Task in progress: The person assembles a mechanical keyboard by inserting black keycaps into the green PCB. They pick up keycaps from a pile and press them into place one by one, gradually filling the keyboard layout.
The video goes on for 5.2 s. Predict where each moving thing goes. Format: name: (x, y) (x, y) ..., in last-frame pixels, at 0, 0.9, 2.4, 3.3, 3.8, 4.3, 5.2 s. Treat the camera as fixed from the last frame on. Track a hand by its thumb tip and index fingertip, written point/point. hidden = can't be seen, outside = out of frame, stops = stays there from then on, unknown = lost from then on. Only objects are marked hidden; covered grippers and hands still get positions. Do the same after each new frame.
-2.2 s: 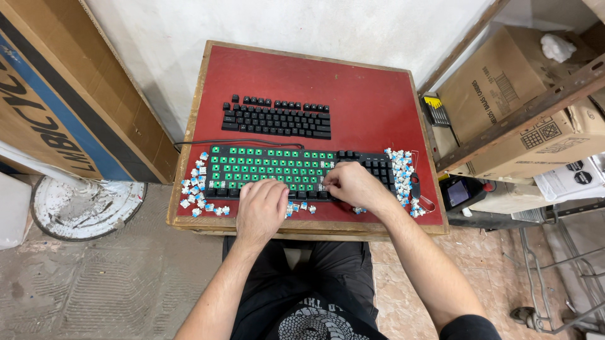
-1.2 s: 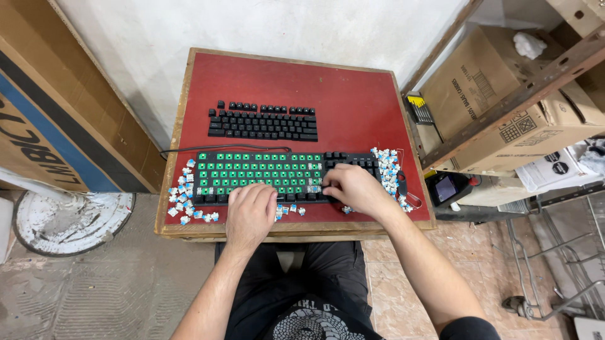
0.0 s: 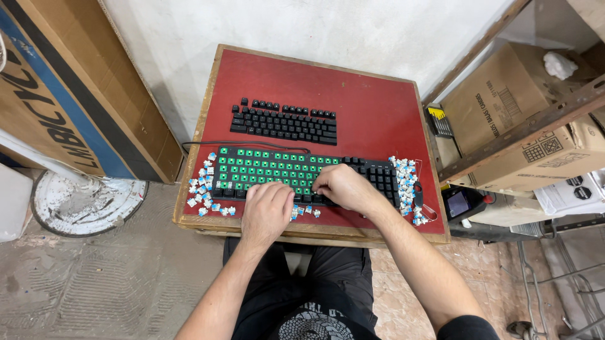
blue and white key switch: (317, 213) (317, 213) (315, 214) (306, 191) stops
right hand: (319, 191)/(316, 190) (318, 194)/(315, 191) (317, 221)/(320, 216) (308, 192)/(305, 190) (306, 190)/(306, 189) (307, 191)/(306, 183) (317, 217)/(317, 214)

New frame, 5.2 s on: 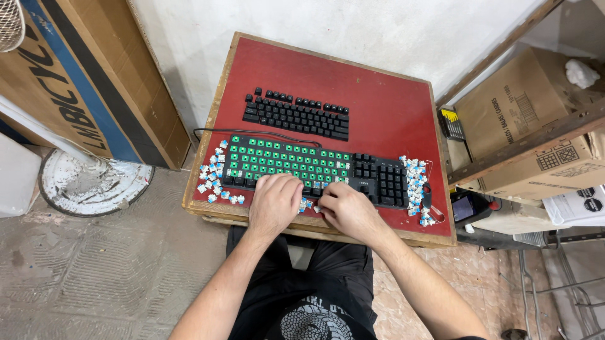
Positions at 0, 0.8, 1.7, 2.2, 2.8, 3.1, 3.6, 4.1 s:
blue and white key switch: (317, 209) (317, 215) (310, 182) stops
blue and white key switch: hidden hidden (308, 205) (308, 205) (308, 205) (308, 205) (311, 205) (309, 180)
right hand: (325, 212)/(325, 209) (322, 216)/(321, 217) (313, 182)/(309, 182) (307, 185)/(307, 183) (308, 185)/(308, 183) (312, 209)/(311, 201) (317, 211)/(316, 204) (306, 183)/(305, 177)

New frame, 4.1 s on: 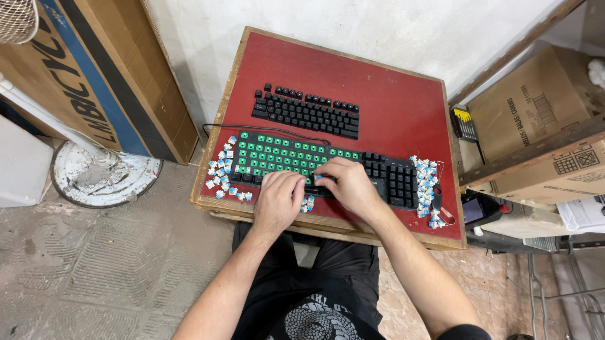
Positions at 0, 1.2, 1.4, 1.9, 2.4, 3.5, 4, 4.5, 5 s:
blue and white key switch: (318, 178) (310, 178) stops
left hand: (304, 180)/(304, 179) (302, 178)/(303, 180) (301, 179)/(302, 180) (301, 187)/(304, 183) (298, 210)/(300, 202) (299, 176)/(305, 176) (300, 180)/(306, 179) (299, 176)/(305, 172) (290, 210)/(289, 202)
right hand: (315, 180)/(315, 174) (311, 182)/(314, 179) (312, 179)/(313, 180) (316, 178)/(316, 175) (323, 198)/(327, 188) stops

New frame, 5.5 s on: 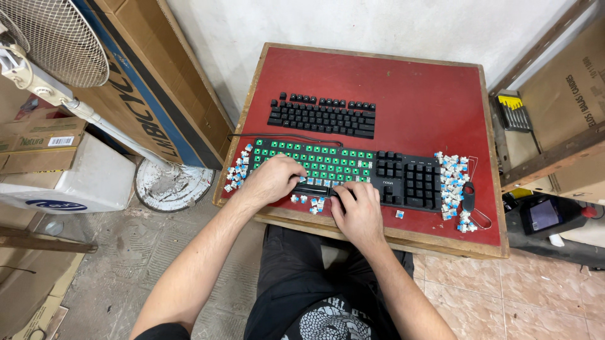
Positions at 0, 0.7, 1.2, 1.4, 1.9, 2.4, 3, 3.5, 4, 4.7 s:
blue and white key switch: hidden hidden hidden hidden hidden (261, 199) (294, 179) stops
left hand: (297, 179)/(303, 177) (302, 180)/(301, 179) (299, 179)/(299, 180) (300, 179)/(298, 179) (294, 177)/(292, 177) (263, 204)/(261, 198) (292, 179)/(290, 179) (293, 179)/(293, 180) (292, 178)/(292, 177) (257, 202)/(254, 193)

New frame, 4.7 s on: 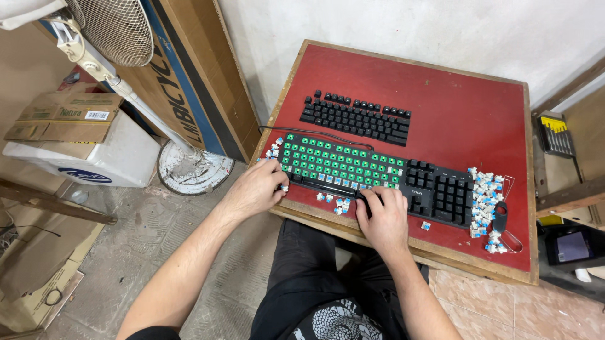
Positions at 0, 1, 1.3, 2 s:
blue and white key switch: (284, 188) (315, 174) hidden hidden
left hand: (283, 195)/(282, 186) (313, 174)/(312, 177) (310, 172)/(313, 177) (315, 173)/(322, 169)

